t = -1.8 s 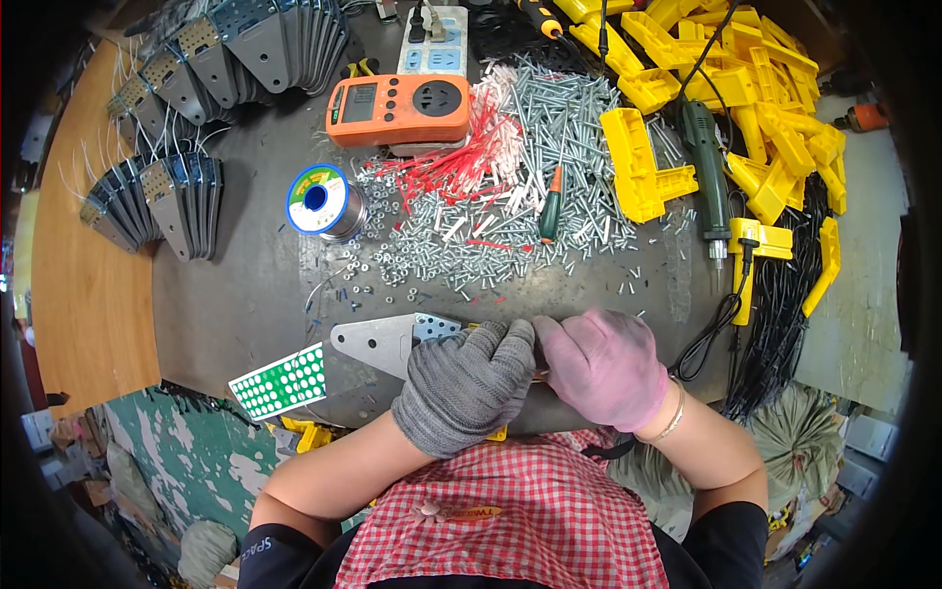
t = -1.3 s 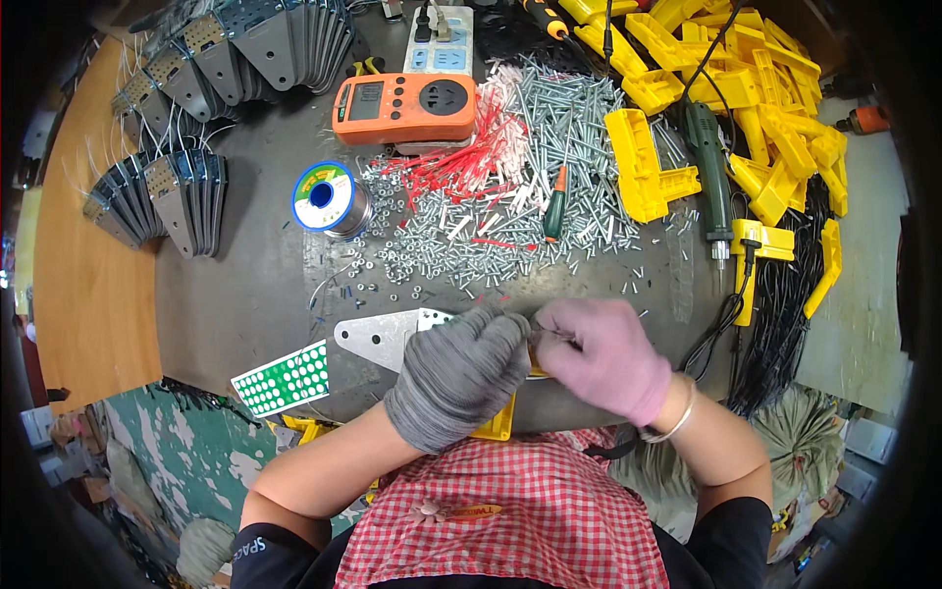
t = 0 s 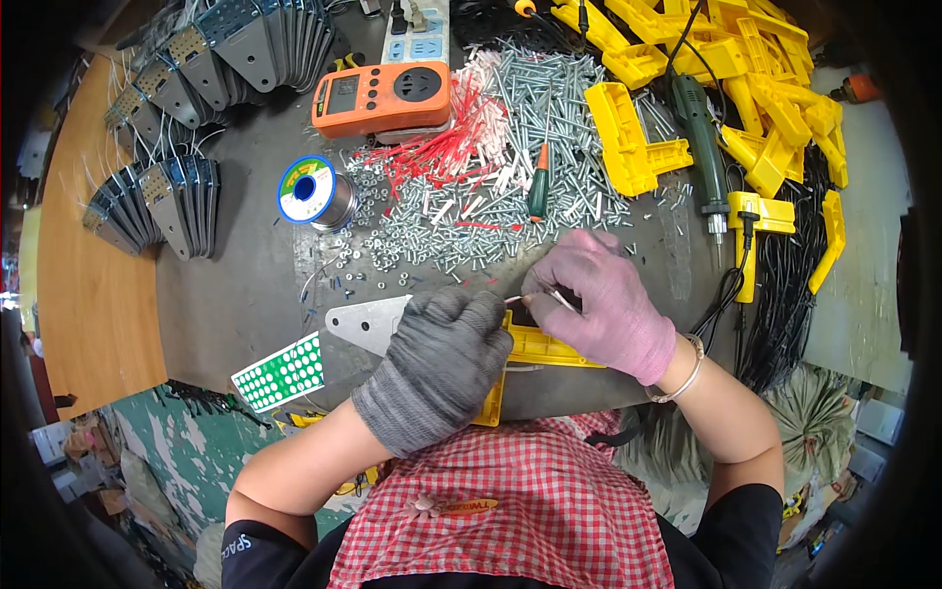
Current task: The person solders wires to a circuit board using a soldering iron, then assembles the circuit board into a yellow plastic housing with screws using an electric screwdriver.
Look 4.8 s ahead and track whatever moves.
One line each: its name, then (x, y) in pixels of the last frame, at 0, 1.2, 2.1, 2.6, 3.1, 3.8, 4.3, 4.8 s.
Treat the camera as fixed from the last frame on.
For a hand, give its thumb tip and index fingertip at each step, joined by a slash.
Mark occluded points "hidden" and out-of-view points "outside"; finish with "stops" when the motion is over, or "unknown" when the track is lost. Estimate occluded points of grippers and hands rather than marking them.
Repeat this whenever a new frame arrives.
black power cord with sleeved wire ends: (556, 299) (546, 363) (532, 360) (563, 365) (535, 372) (556, 355) (582, 400) (582, 400)
left hand: (493, 358)/(496, 340) (503, 380)/(508, 358) (504, 372)/(503, 358) (511, 378)/(512, 353) (511, 386)/(519, 366) (509, 376)/(512, 358) (476, 398)/(474, 346) (372, 370)/(370, 335)
right hand: (536, 302)/(536, 293) (557, 370)/(545, 354) (541, 365)/(544, 359) (558, 368)/(556, 370) (559, 374)/(562, 371) (548, 374)/(544, 361) (550, 366)/(558, 343) outside

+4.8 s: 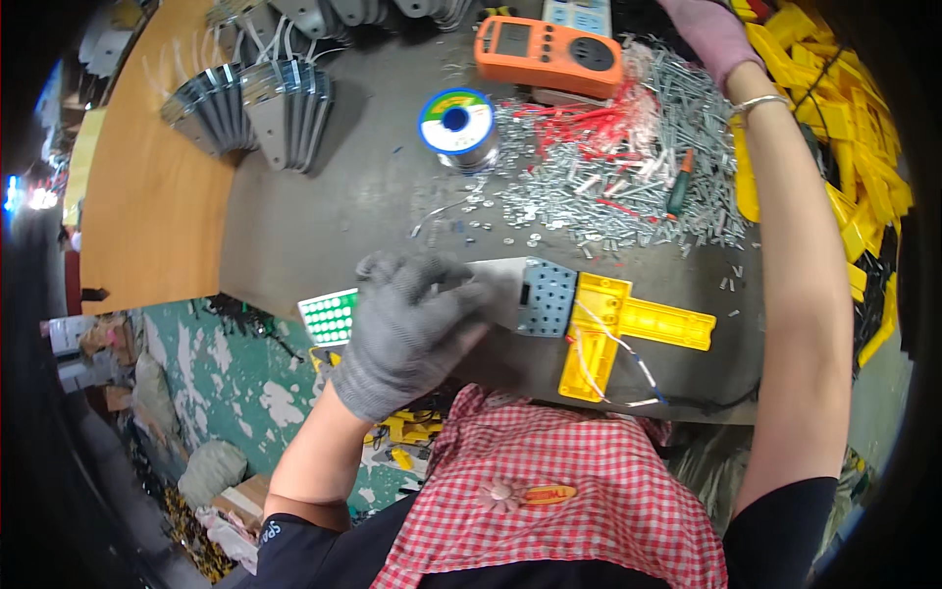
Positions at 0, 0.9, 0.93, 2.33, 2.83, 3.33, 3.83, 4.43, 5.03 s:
black and yellow soldering iron: hidden (718, 223) (708, 222) (686, 237) (677, 294) (673, 293) (677, 291) (692, 271) (737, 296)
thin solder wire strand: (431, 216) hidden hidden (538, 307) (499, 329) (465, 336) (431, 343) stops
left hand: (461, 331)/(474, 293) (585, 362)/(596, 344) (585, 361)/(594, 342) (563, 396)/(576, 376) (549, 411)/(555, 403) (477, 338)/(483, 326) (546, 386)/(567, 376) (548, 378)/(564, 371) (551, 384)/(559, 368)
right hand: outside (733, 201)/(720, 201) (718, 205)/(707, 206) (683, 211)/(680, 230) (665, 277)/(666, 284) (659, 276)/(664, 283) (666, 270)/(667, 280) (699, 240)/(692, 260) (736, 262)/(732, 265)

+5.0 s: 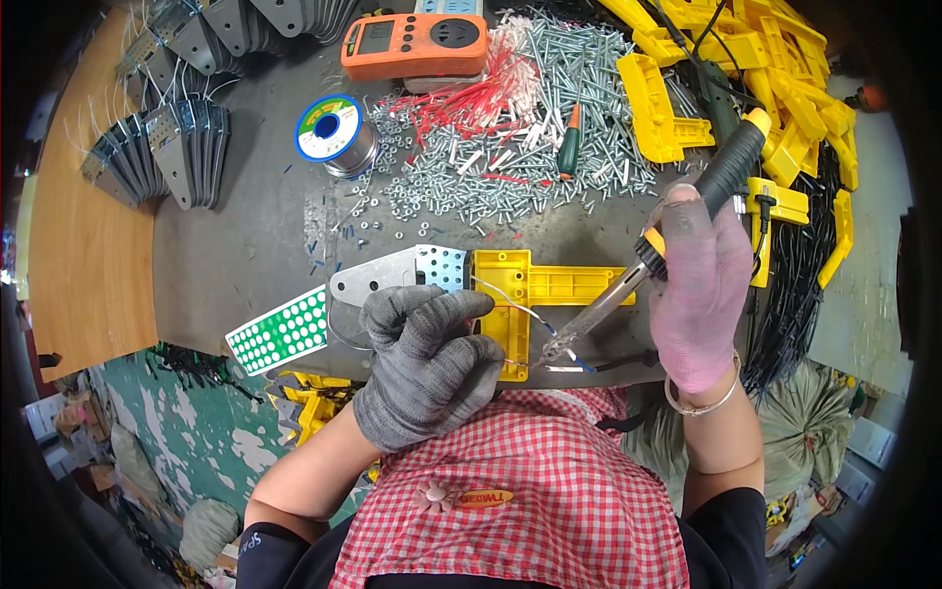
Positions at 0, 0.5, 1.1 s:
black and yellow soldering iron: (662, 239) (681, 202) outside
thin solder wire strand: (340, 337) (339, 329) (323, 225)
left hand: (482, 368)/(485, 349) (484, 359)/(494, 344) (456, 335)/(485, 263)
right hand: (650, 200)/(650, 206) (694, 170)/(670, 180) outside

